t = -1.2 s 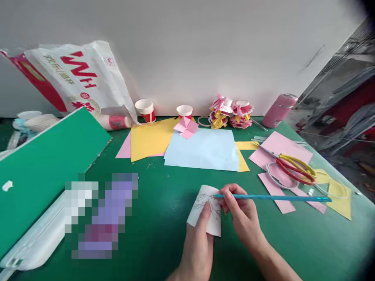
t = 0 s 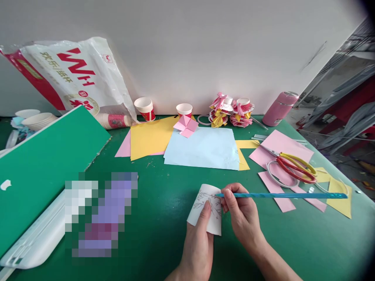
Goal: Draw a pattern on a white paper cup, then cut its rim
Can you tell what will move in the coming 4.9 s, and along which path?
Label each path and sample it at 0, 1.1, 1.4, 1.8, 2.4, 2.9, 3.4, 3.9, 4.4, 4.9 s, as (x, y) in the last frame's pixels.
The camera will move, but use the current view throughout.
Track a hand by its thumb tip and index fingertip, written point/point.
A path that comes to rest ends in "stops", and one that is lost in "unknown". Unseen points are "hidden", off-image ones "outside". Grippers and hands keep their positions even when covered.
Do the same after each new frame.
long blue pencil: (279, 195) (279, 197) (277, 195) (276, 195) (275, 191) (276, 189) (271, 191) (275, 191) stops

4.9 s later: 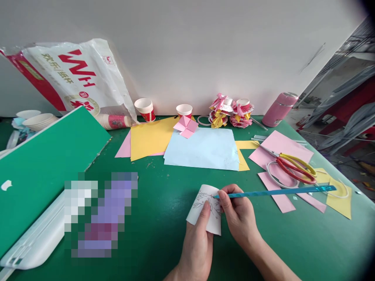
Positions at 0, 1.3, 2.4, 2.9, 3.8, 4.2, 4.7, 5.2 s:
long blue pencil: (274, 192) (276, 190) (277, 189) (298, 223) (294, 211) (273, 194) (271, 191) (271, 192)
right hand: (220, 192)/(220, 200) (222, 192)/(223, 201) (222, 191)/(224, 201) (244, 183)/(236, 180) (244, 183)/(230, 180) (219, 191)/(219, 197) (218, 191)/(220, 200) (216, 191)/(219, 201)

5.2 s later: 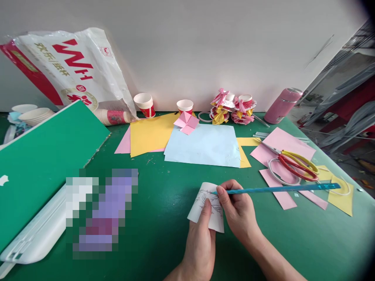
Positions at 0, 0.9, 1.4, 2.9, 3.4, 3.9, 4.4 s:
long blue pencil: (274, 189) (278, 185) (275, 188) (270, 229) (273, 239) (311, 193) (273, 182)
left hand: (208, 199)/(209, 191) (208, 199)/(210, 192) (207, 199)/(210, 192) (207, 194)/(214, 188) (213, 200)/(216, 188) (211, 197)/(212, 190) (212, 198)/(213, 190)
right hand: (218, 188)/(221, 197) (224, 188)/(226, 198) (220, 188)/(222, 197) (240, 179)/(234, 176) (228, 185)/(225, 180) (249, 176)/(234, 177) (228, 185)/(228, 193)

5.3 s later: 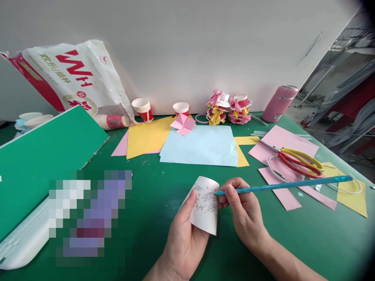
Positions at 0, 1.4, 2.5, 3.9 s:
right hand: (228, 187)/(224, 194) (222, 190)/(221, 198) (218, 192)/(218, 198) (231, 183)/(225, 191)

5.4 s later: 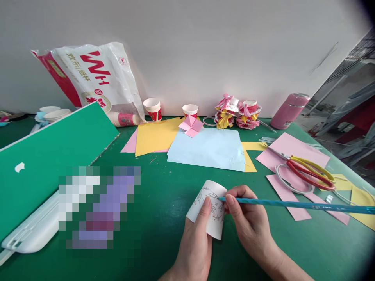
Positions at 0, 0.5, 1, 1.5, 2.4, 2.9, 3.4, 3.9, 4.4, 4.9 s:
white paper cup with drawn pattern: (209, 208) (209, 209) (210, 209) (210, 210) (210, 210) (210, 210) (217, 211) (208, 207) (208, 208) (210, 210)
long blue pencil: (296, 205) (296, 205) (295, 205) (294, 205) (293, 202) (299, 208) (291, 240) (317, 213) (308, 204) (305, 212)
left hand: (208, 196)/(211, 189) (210, 200)/(213, 194) (212, 205)/(211, 194) (217, 203)/(214, 194) (221, 205)/(218, 194) (213, 205)/(209, 196) (202, 196)/(217, 187) (203, 194)/(206, 190) (203, 192)/(212, 189) (205, 196)/(211, 189)
right hand: (228, 198)/(228, 203) (227, 198)/(227, 202) (226, 198)/(227, 202) (226, 199)/(227, 203) (225, 198)/(226, 202) (239, 189)/(236, 191) (233, 183)/(226, 182) (257, 182)/(241, 177) (236, 195)/(235, 202) (231, 201)/(230, 205)

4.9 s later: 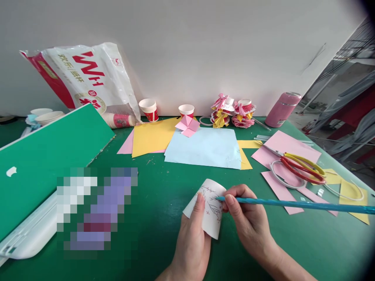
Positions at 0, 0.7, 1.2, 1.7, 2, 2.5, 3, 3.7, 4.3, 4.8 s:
long blue pencil: (295, 205) (292, 204) (292, 200) (291, 200) (292, 199) (291, 199) (291, 199) (284, 192) (288, 200) (289, 204)
left hand: (202, 194)/(208, 187) (204, 198)/(211, 191) (204, 199)/(211, 192) (204, 199)/(210, 192) (206, 202)/(209, 193) (209, 201)/(211, 193) (212, 200)/(211, 194) (203, 196)/(211, 191) (202, 195)/(207, 191) (207, 201)/(207, 197)
right hand: (227, 197)/(227, 202) (224, 199)/(224, 202) (225, 197)/(228, 205) (225, 197)/(226, 203) (224, 197)/(226, 203) (225, 197)/(226, 201) (224, 196)/(225, 202) (231, 189)/(228, 197) (229, 194)/(227, 201) (227, 197)/(227, 203)

